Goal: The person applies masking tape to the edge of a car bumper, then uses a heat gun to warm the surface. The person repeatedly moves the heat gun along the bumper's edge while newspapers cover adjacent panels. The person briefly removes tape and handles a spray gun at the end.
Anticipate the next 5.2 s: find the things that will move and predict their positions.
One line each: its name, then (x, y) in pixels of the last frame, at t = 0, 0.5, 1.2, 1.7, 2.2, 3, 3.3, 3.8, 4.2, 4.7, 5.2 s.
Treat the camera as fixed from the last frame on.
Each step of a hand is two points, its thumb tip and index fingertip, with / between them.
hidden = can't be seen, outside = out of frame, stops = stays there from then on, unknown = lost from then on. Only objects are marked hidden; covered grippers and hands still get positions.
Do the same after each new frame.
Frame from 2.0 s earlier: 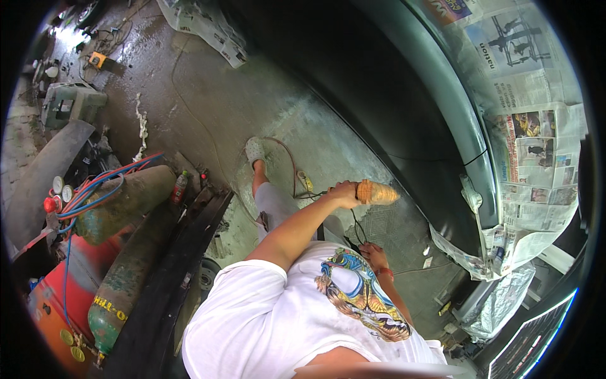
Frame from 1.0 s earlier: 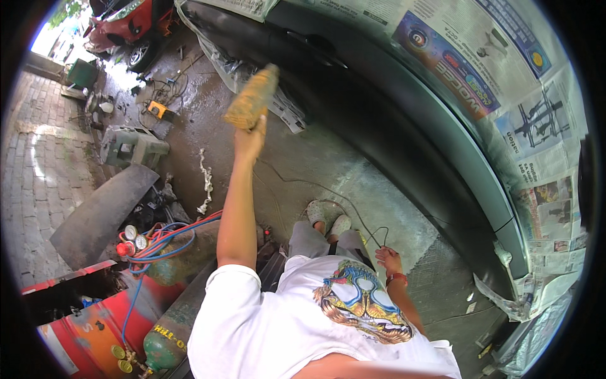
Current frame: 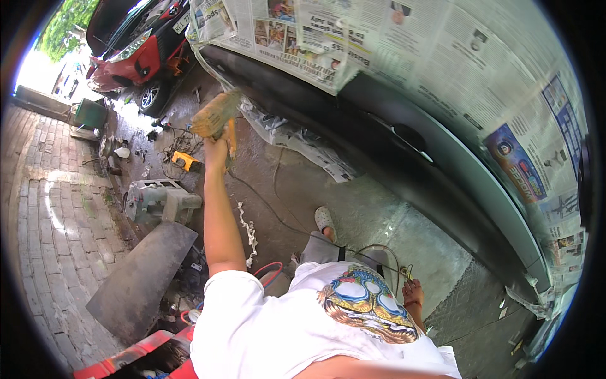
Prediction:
orange heat gun: (216, 116) (248, 136) (185, 80) (188, 95) (183, 79) (267, 146) (307, 176) (199, 120) (231, 121) (322, 168) (226, 101)
black power cord: (388, 267) (379, 256) (353, 248) (344, 238) (345, 243) (353, 253) (359, 260) (349, 262) (352, 260) (351, 268) (349, 262)
left hand: (227, 129)/(222, 125) (242, 155)/(242, 152) (193, 85)/(195, 87) (195, 101)/(197, 103) (189, 86)/(192, 87) (268, 160)/(267, 152) (294, 187)/(297, 177) (211, 126)/(211, 126) (235, 137)/(233, 130) (305, 185)/(308, 169) (237, 122)/(235, 116)
right hand: (419, 279)/(414, 279) (412, 275)/(403, 274) (390, 279)/(379, 276) (386, 268)/(378, 267) (383, 272)/(377, 271) (393, 285)/(385, 278) (398, 299)/(391, 289) (377, 281)/(371, 273) (371, 271)/(365, 264) (370, 282)/(364, 274) (366, 271)/(360, 265)

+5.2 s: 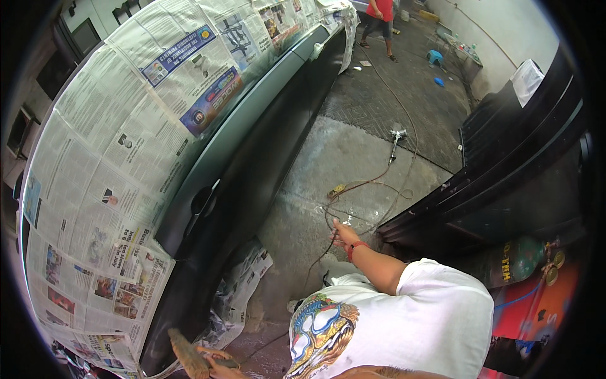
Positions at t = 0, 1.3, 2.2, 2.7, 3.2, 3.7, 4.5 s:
orange heat gun: (189, 356) (216, 313) (190, 377) (186, 364) outside (230, 330) hidden
black power cord: (331, 237) (335, 239) (328, 252) (324, 253) (320, 253) (328, 238) (333, 234)
left hand: (209, 349)/(205, 351) (233, 322)/(227, 322) (206, 374)/(204, 372) (202, 369)/(199, 367) outside (243, 334)/(235, 334) (241, 324)/(232, 327)

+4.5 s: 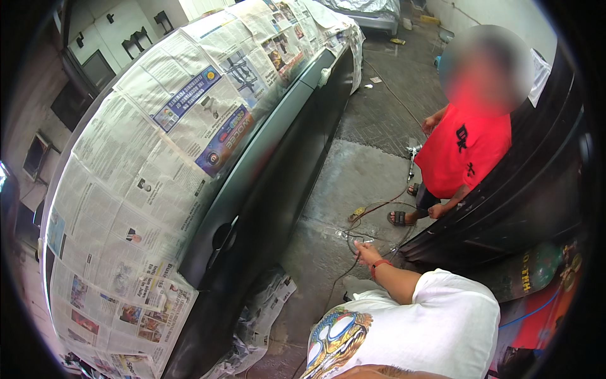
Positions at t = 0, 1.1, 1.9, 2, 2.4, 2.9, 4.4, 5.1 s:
orange heat gun: hidden outside (227, 354) (239, 335) (256, 343) outside outside (251, 327)
black power cord: (352, 261) (347, 277) (350, 272) (352, 269) (354, 266) (346, 276) (350, 280) (359, 268)
left hand: (262, 348)/(254, 350) outside (245, 360)/(235, 358) (256, 342)/(246, 339) (270, 349)/(261, 347) outside outside (269, 332)/(261, 334)
right hand: (355, 242)/(356, 248) (350, 246)/(354, 250) (356, 243)/(358, 247) (358, 240)/(361, 244) (362, 235)/(365, 240) (352, 241)/(358, 245) (348, 263)/(352, 261) (392, 273)/(373, 260)

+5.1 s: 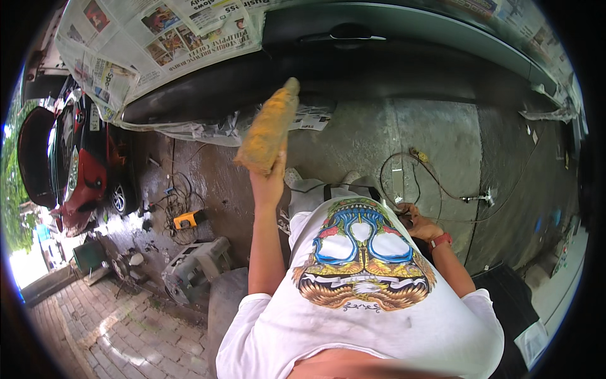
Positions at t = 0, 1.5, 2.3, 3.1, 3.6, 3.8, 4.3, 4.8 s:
orange heat gun: (268, 130) (223, 155) (190, 157) (221, 135) (121, 157) (113, 158) (167, 128) (273, 110)
black power cord: (388, 197) (386, 197) (378, 194) (374, 185) (365, 181) (361, 175) (370, 186) (381, 190)
left hand: (278, 153)/(268, 145) (233, 159)/(228, 157) (200, 163)/(198, 161) (220, 155)/(219, 142) (131, 158)/(133, 156) (122, 152)/(124, 154) (176, 145)/(171, 141) (272, 132)/(268, 120)
right hand: (396, 237)/(400, 207) (425, 197)/(422, 199) (409, 187)/(407, 189) (406, 175)/(404, 178) (395, 170)/(393, 172) (388, 165)/(386, 167) (397, 178)/(393, 179) (413, 183)/(407, 184)

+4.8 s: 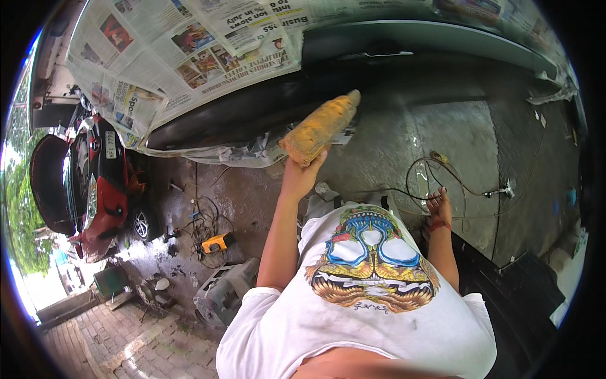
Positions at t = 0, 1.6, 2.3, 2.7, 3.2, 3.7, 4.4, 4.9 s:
orange heat gun: (320, 130) (307, 154) (340, 99) (461, 82) (525, 90) (519, 109) (387, 141) (398, 136)
black power cord: (415, 196) (432, 195) (491, 171) (523, 152) (544, 153) (543, 159) (505, 156) (506, 163)
left hand: (322, 152)/(315, 140) (317, 170)/(307, 163) (364, 119)/(353, 117) (470, 111)/(464, 105) (525, 112)/(522, 104) (520, 129)/(514, 120) (407, 150)/(398, 149) (407, 151)/(394, 144)
right hand: (443, 187)/(438, 188) (463, 190)/(459, 189) (527, 179)/(522, 176) (558, 169)/(553, 162) (575, 185)/(571, 177) (568, 186)/(564, 180) (544, 157)/(538, 157) (539, 168)/(535, 168)

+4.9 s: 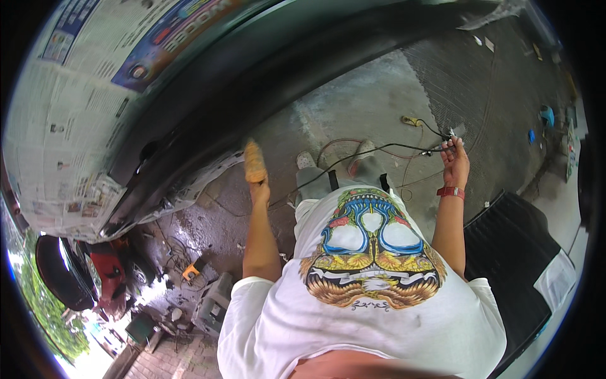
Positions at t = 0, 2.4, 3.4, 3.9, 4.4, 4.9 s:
orange heat gun: (254, 163) (505, 152) (525, 149) (532, 140) (521, 126) (512, 113)
black power cord: (398, 146) hidden (520, 178) (564, 208) (542, 156) (519, 129)
left hand: (265, 175)/(254, 170) (497, 165)/(495, 165) (525, 154)/(520, 152) (529, 152)/(525, 146) (520, 145)/(515, 134) (512, 132)/(509, 122)

